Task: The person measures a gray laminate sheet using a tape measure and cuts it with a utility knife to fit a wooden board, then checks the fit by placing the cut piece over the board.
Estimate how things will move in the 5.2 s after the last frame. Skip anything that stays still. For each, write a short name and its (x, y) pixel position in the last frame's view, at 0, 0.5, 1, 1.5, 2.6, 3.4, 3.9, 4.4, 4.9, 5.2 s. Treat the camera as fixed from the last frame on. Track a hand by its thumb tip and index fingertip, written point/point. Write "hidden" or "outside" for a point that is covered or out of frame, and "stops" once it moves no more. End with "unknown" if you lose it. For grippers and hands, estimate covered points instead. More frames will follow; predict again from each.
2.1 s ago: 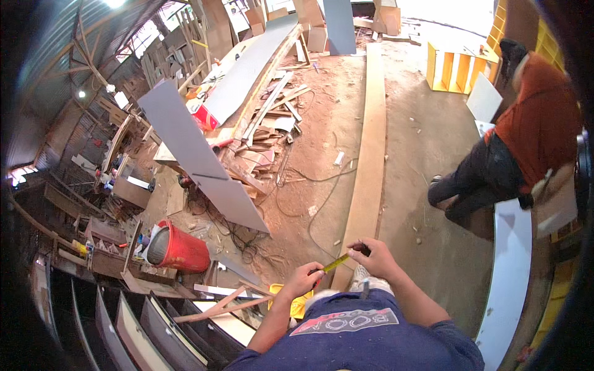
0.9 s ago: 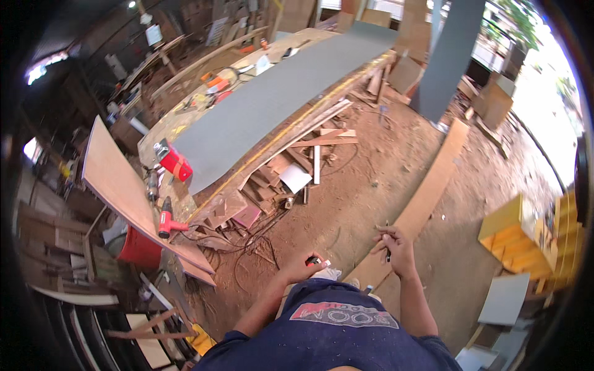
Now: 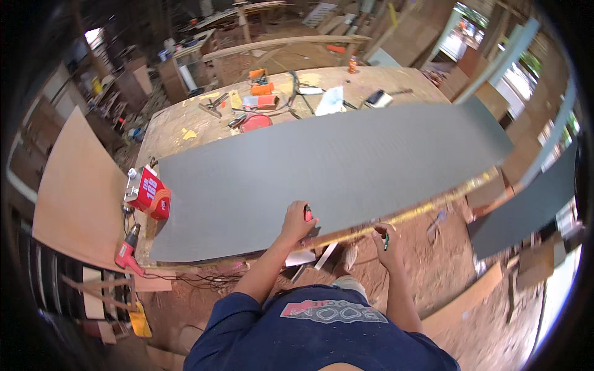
red and black tape measure: (307, 213) (303, 207) (301, 198) (304, 199) (304, 199) (304, 197) (305, 195) (302, 193) (283, 214) (283, 214)
dark green pen: (386, 241) (377, 208) (378, 195) hidden (322, 119) (319, 129) (331, 160) (370, 211) hidden hidden
gray laminate sheet: (320, 172) (320, 172) (320, 172) (320, 172) (320, 172) (320, 172) (320, 172) (320, 172) (345, 167) (343, 178)
left hand: (316, 221)/(307, 206) (307, 212)/(298, 202) (302, 201)/(296, 196) (307, 202)/(300, 197) (308, 203)/(302, 198) (308, 200)/(302, 196) (308, 196)/(301, 194) (311, 205)/(294, 188) (220, 256)/(210, 265) (217, 263)/(219, 270)
right hand: (375, 234)/(377, 227) (367, 207)/(371, 195) (368, 197)/(371, 184) (332, 112)/(337, 104) (317, 124)/(317, 119) (322, 136)/(318, 126) (333, 167)/(327, 156) (363, 211)/(366, 197) (424, 204)/(428, 207) (425, 214)/(430, 217)

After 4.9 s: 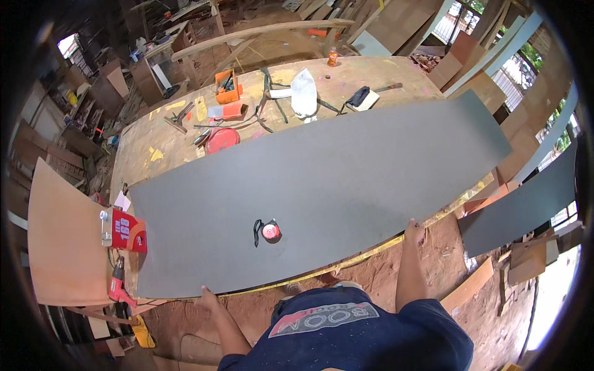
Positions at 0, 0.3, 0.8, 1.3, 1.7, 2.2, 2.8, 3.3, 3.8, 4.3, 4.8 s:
gray laminate sheet: (320, 190) (320, 199) (318, 213) (315, 213) (287, 217) (284, 213) (267, 215) (241, 224) stops
red utility knife: hidden hidden (150, 185) (150, 185) (150, 185) (150, 185) (150, 185) (150, 185) (151, 187) (158, 181) (192, 176)
left hand: (201, 286)/(193, 293) (200, 290)/(204, 295) (197, 306)/(201, 306) (195, 306)/(199, 310) (194, 303)/(195, 305) (206, 297)/(204, 300) (197, 299)/(187, 307) (167, 279)/(149, 280) stops
right hand: (411, 219)/(415, 221) (411, 228)/(416, 230) (409, 246)/(411, 246) (404, 249)/(407, 250) (405, 244)/(407, 243) (416, 227)/(422, 225) (289, 205)/(286, 195) (200, 198)/(204, 194) (159, 180)/(159, 181) (165, 175)/(170, 171) (210, 172)/(210, 169)

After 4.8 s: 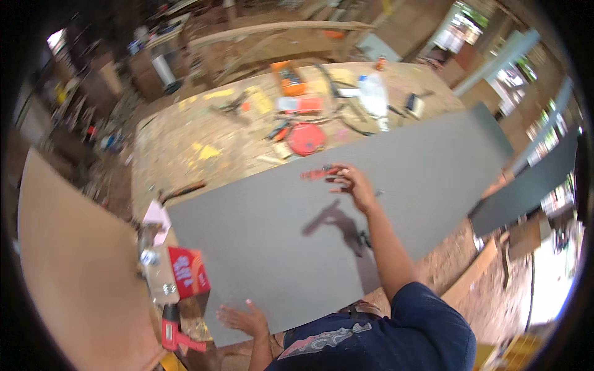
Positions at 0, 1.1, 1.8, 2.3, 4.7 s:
red utility knife: (321, 173) (482, 268) (522, 211) (527, 189) hidden
long plywood board: hidden (518, 131) (518, 131) (518, 131) (546, 138)
left hand: (248, 302)/(221, 307) (452, 254)/(452, 247) (497, 202)/(495, 201) (496, 178)/(496, 163) (532, 163)/(529, 156)
right hand: (342, 170)/(334, 166) (477, 270)/(480, 263) (518, 216)/(520, 212) (524, 192)/(524, 191) (573, 130)/(572, 126)

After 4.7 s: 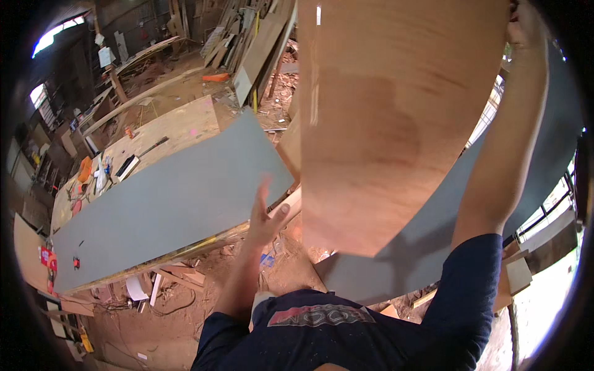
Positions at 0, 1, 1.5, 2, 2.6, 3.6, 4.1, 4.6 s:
red utility knife: hidden (118, 168) (84, 189) (75, 198) (184, 307) (174, 321) (166, 300) (160, 293)
long plywood board: (394, 93) (89, 203) (73, 250) (91, 258) (127, 251) (148, 262) (142, 257) (143, 253)
left hand: (283, 205)/(273, 187) (110, 315)/(112, 313) (81, 328)/(81, 329) (68, 299)/(66, 299) (80, 236)/(78, 228) (130, 221)/(126, 207) (125, 210)/(121, 198) (126, 207)/(122, 195)

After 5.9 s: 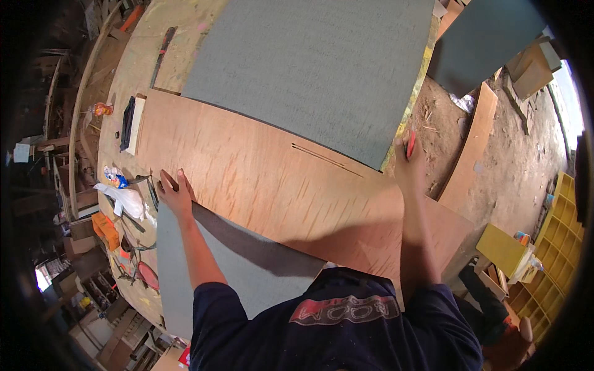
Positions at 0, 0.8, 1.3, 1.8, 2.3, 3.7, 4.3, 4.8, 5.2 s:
red utility knife: (410, 145) (391, 175) (392, 175) (400, 176) (400, 174) (394, 180) stops
left hand: (182, 174)/(161, 172) (263, 155)/(228, 132) (276, 150)/(234, 124) (282, 146)/(238, 120) unknown
right hand: (399, 140)/(405, 153) (383, 179)/(390, 176) (381, 175)/(391, 178) (387, 176)/(399, 181) (387, 173)/(402, 180) (383, 179)/(397, 185) stops

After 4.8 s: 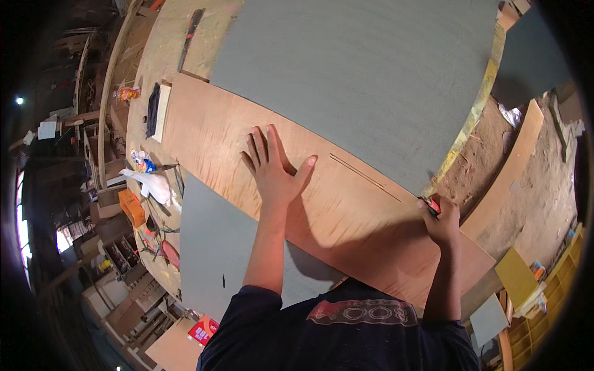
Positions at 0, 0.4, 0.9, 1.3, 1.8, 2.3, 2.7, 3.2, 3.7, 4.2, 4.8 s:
red utility knife: (432, 206) (431, 204) (430, 203) (431, 203) (431, 203) (429, 203) (428, 201) (456, 188) (469, 234) (476, 266) (471, 271)
long plywood board: (314, 197) (312, 196) (311, 196) (311, 196) (311, 196) (316, 194) (317, 198) (327, 204) (332, 204) hidden hidden
left hand: (314, 158)/(269, 127) (313, 158)/(266, 128) (314, 158)/(269, 127) (314, 158)/(269, 127) (314, 158)/(269, 126) (313, 157)/(266, 125) (324, 161)/(265, 124) (327, 158)/(264, 123) (327, 154)/(265, 119) unknown
right hand: (420, 203)/(432, 209) (420, 201)/(435, 208) (420, 200)/(434, 209) (421, 201)/(435, 208) (420, 200)/(434, 208) (417, 200)/(430, 207) (417, 200)/(429, 205) (454, 210)/(466, 193) (462, 251)/(469, 248) (465, 284)/(470, 282) (461, 288)/(478, 274)

